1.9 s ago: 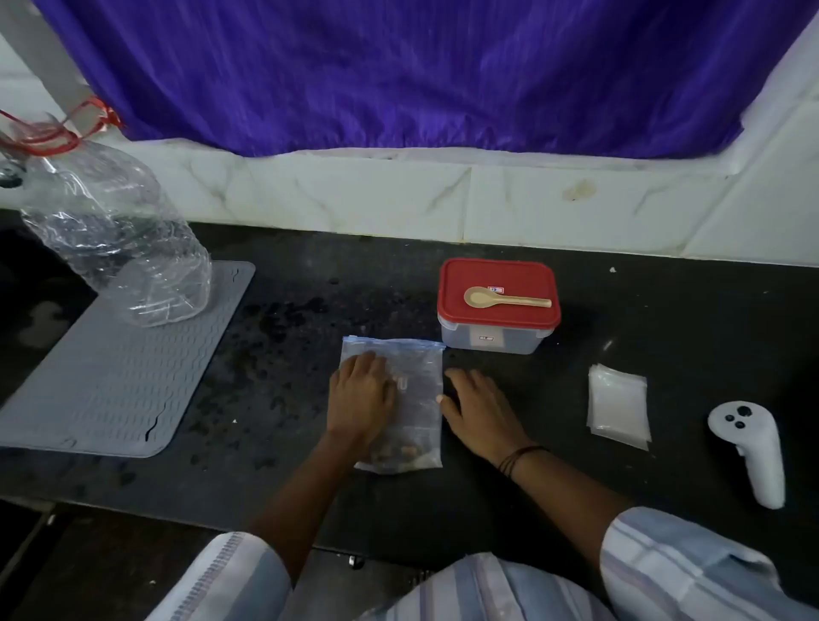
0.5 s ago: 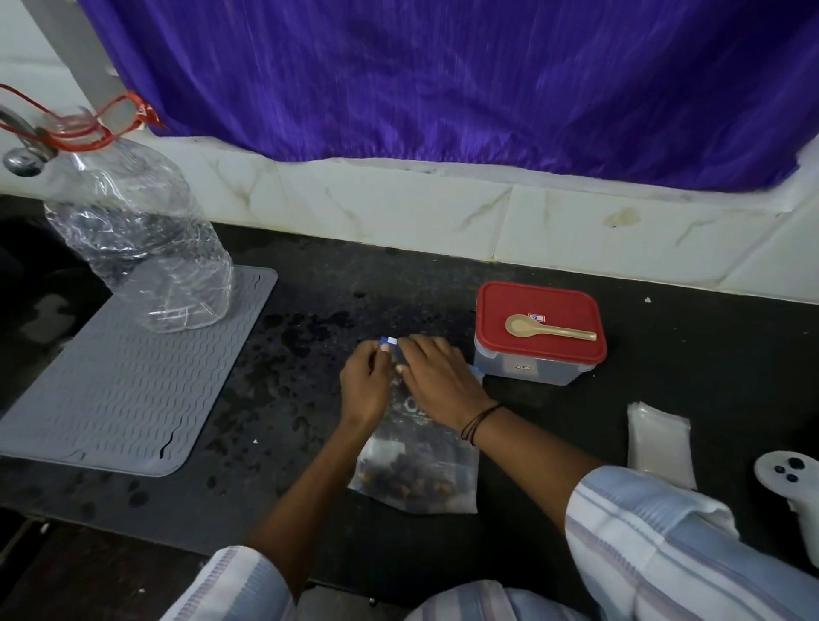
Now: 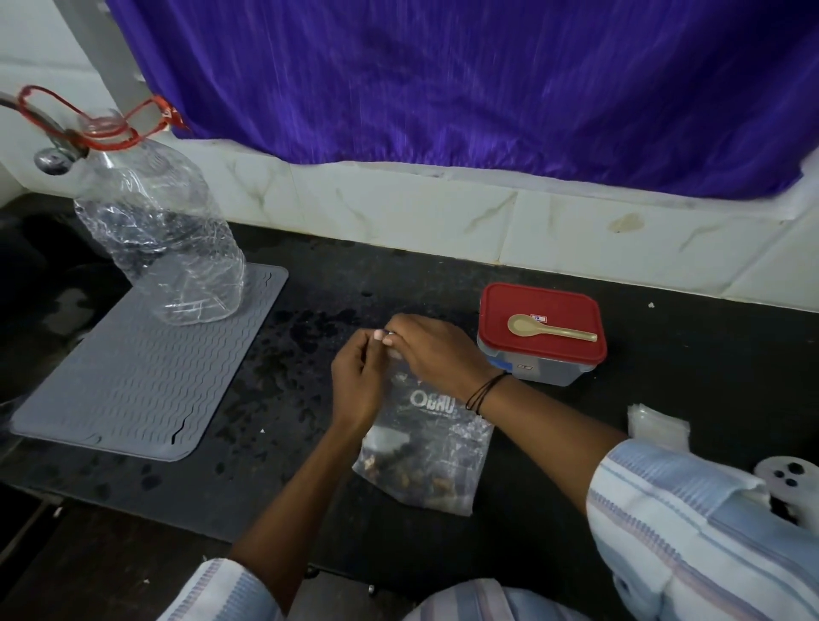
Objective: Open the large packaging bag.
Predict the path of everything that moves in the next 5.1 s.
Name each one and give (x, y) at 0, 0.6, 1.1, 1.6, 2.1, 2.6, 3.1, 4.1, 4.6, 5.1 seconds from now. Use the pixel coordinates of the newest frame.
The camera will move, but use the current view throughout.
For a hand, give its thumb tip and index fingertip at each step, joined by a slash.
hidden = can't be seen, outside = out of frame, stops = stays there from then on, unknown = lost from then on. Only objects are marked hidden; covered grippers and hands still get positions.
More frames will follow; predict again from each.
large clear bag with blue zipper: (425, 433) (414, 436) (426, 455) (437, 455) (460, 445) (461, 437) (466, 432) (468, 448) (476, 465) (470, 451)
left hand: (377, 333)/(396, 348) (339, 350)/(356, 376) (445, 366)/(418, 377) (449, 375)/(438, 391) (452, 372)/(468, 392) (446, 371)/(457, 396) (441, 378)/(451, 393) (445, 424)/(461, 427) (494, 446)/(472, 442) (441, 416)/(444, 409)
right hand: (390, 336)/(396, 337) (451, 368)/(457, 370) (475, 390)/(471, 390) (471, 375)/(474, 367) (462, 366)/(460, 325) (482, 387)/(468, 378) (485, 372)/(485, 371) (482, 422)/(481, 408) (492, 427)/(482, 414) (485, 437)/(491, 413)

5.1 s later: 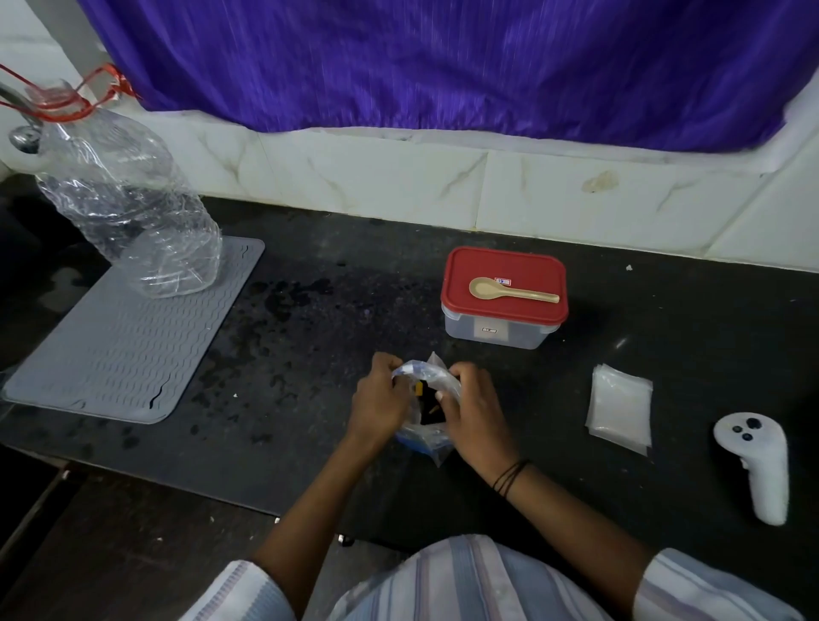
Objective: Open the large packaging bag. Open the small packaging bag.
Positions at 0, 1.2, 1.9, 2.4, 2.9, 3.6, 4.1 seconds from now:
large clear bag with blue zipper: (425, 410) (436, 419) stops
small clear zip bag: (621, 407) (621, 407) (621, 407) (621, 407) (621, 407) (638, 397) (591, 389)
left hand: (398, 377)/(402, 371) (418, 408)/(422, 373) (427, 418)/(438, 381) (505, 373)/(509, 371) (612, 398)/(605, 380) (625, 371)/(628, 360) (590, 370)/(588, 380)
right hand: (442, 397)/(448, 374) (444, 418)/(429, 387) (442, 423)/(439, 385) (515, 396)/(516, 371) (648, 418)/(664, 418) (670, 412)/(664, 411) (611, 384)/(601, 384)

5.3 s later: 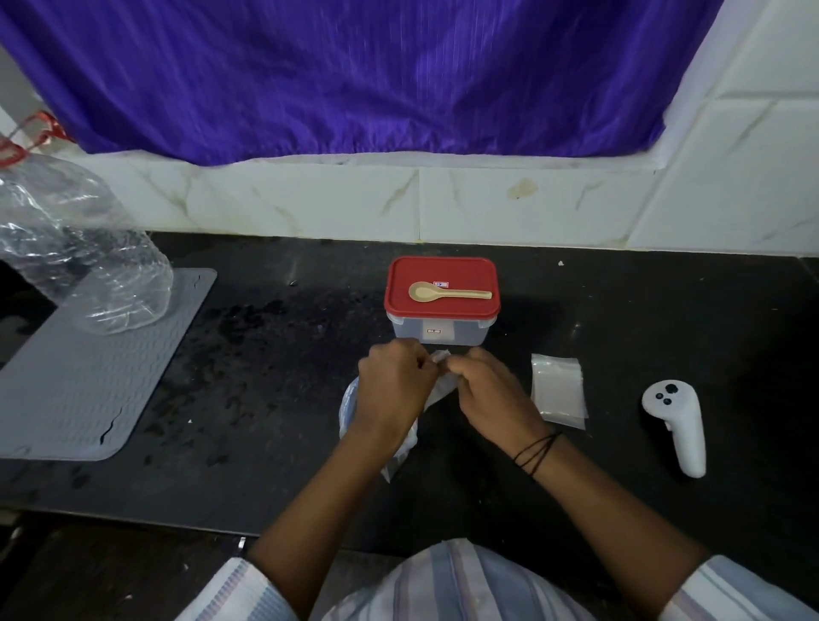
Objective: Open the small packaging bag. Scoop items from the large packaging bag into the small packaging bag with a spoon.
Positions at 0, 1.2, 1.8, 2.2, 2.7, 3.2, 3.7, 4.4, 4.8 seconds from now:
small beige spoon: (445, 293) (445, 293) (443, 291) (427, 301) (392, 404) (407, 416) (408, 417) (397, 406) (384, 402)
small clear zip bag: (440, 376) (422, 377) (342, 363) (328, 399) (349, 427) (351, 427) (346, 429) (354, 422) (350, 421)
left hand: (434, 350)/(424, 372) (446, 391)/(432, 355) (376, 361)/(352, 347) (356, 402)/(339, 387) (377, 436)/(357, 412) (377, 436)/(366, 419) (375, 434)/(362, 418) (382, 433)/(359, 406) (376, 427)/(351, 408)
right hand: (454, 377)/(434, 372) (414, 384)/(405, 369) (458, 289)/(467, 278) (452, 302)/(454, 308) (404, 427)/(407, 428) (416, 409)/(410, 419) (430, 412)/(416, 416) (413, 394)/(400, 398) (402, 401)/(397, 400)

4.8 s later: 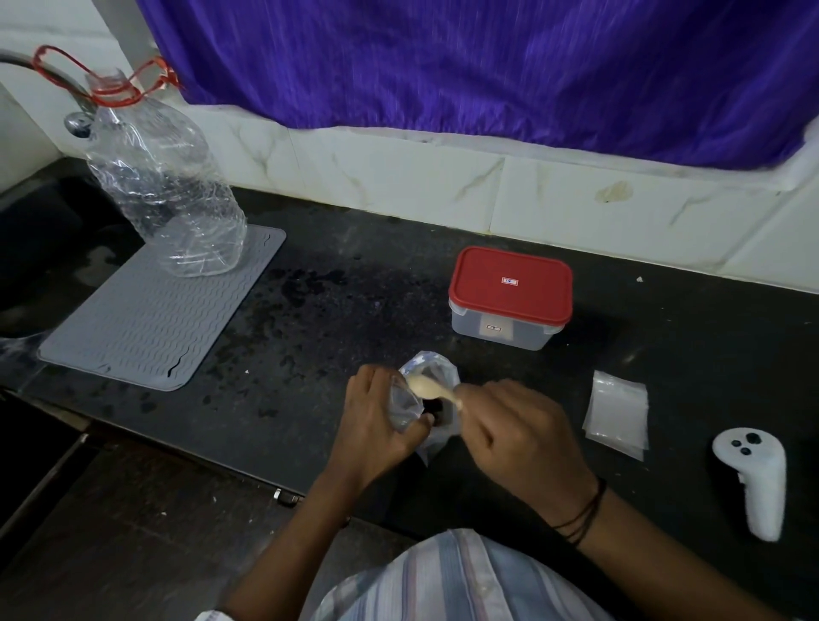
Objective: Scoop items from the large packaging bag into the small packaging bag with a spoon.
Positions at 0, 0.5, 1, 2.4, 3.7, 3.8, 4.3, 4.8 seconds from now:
small beige spoon: (443, 392) (444, 398) (449, 405) (449, 403) (448, 393) (449, 394) (462, 397) (436, 398)
left hand: (428, 415)/(404, 391) (431, 421)/(410, 405) (422, 416)/(413, 410) (433, 423)/(410, 392) (425, 404)/(414, 404) (422, 404)/(412, 404) (422, 409)/(403, 392) (426, 418)/(404, 394)
right hand: (466, 395)/(459, 394) (451, 400)/(453, 407) (461, 404)/(451, 406) (465, 398)/(450, 400) (460, 394)/(450, 398) (464, 393)/(452, 401) (489, 395)/(475, 397) (454, 394)/(441, 396)

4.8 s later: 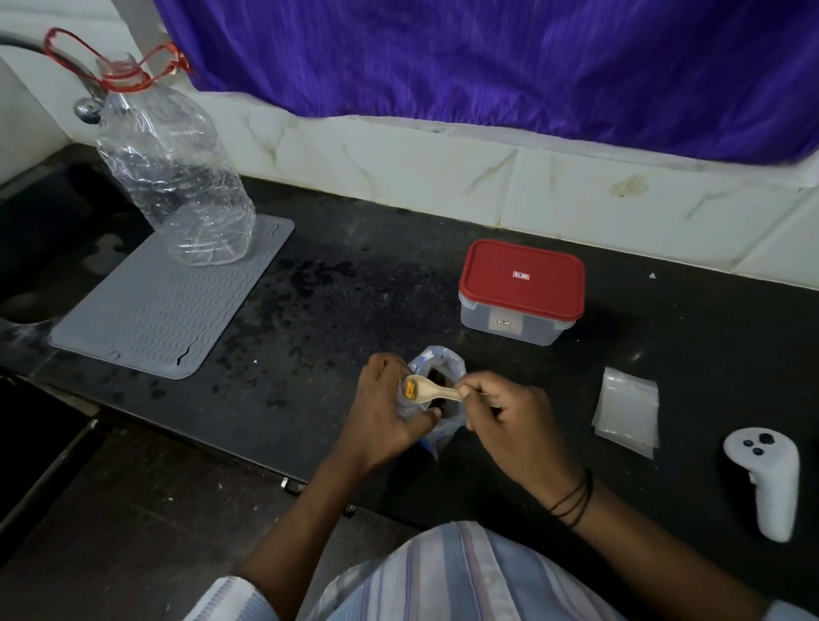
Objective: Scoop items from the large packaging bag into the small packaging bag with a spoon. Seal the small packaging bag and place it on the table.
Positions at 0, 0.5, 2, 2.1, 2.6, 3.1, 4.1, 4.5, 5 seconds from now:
small beige spoon: (447, 392) (454, 370) (472, 398) stops
small clear zip bag: (409, 396) (410, 393) (583, 388) (581, 390) (574, 389) (592, 397) (572, 395) stops
small clear zip bag: (627, 411) (627, 411) (627, 411) (627, 411) (627, 411) (627, 411) (640, 400) (637, 394) (579, 373)
left hand: (436, 411)/(413, 387) (436, 407)/(405, 386) (551, 353)/(552, 368) (546, 354)/(546, 368) (540, 359)/(532, 367) (598, 382)/(588, 383) (630, 395)/(616, 382) (633, 365)/(640, 374) (575, 374)/(584, 376)
right hand: (465, 388)/(452, 390) (481, 379)/(472, 379) (592, 360)/(584, 352) (590, 365)/(583, 358) (592, 378)/(585, 370) (650, 411)/(665, 418) (690, 413)/(688, 414) (686, 394)/(689, 383) (595, 367)/(589, 369)

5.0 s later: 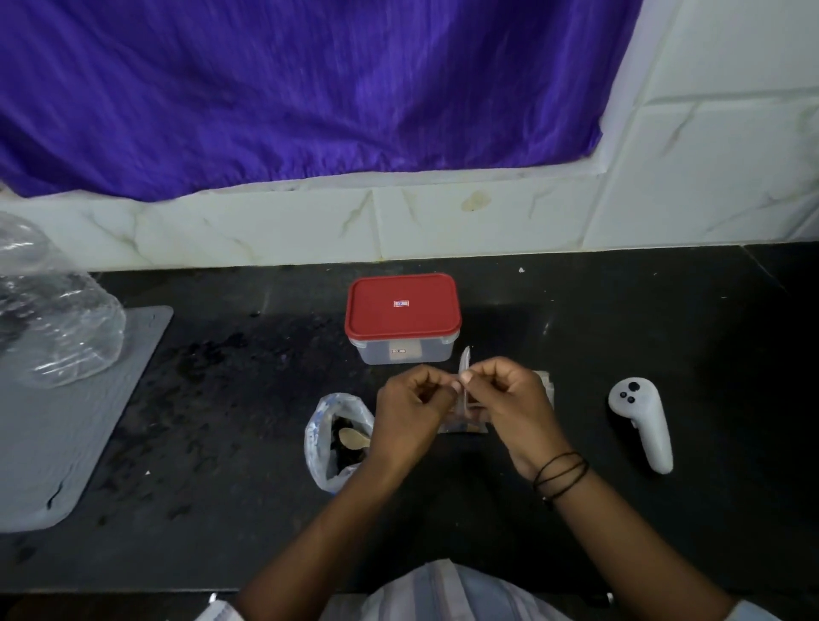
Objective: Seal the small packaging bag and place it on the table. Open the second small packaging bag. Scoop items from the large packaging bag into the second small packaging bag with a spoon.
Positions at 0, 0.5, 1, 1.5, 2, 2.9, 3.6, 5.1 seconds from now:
small beige spoon: (361, 440) (361, 440) (361, 440) (361, 440) (361, 440) (358, 437) (364, 440) (313, 416)
small clear zip bag: (465, 382) (441, 393) (427, 397) (405, 405) (335, 418) (299, 425) stops
left hand: (452, 386)/(460, 386) (423, 391)/(425, 400) (415, 391)/(407, 399) (441, 431)/(411, 366) (369, 414)/(354, 398) (330, 439)/(326, 421) (328, 438)/(318, 420) (323, 421)/(301, 416)
right hand: (465, 375)/(461, 378) (452, 376)/(450, 382) (430, 400)/(428, 403) (418, 406)/(401, 429) (342, 411)/(345, 435) (369, 445)/(367, 441) (380, 436)/(368, 440) (347, 418)/(343, 413)

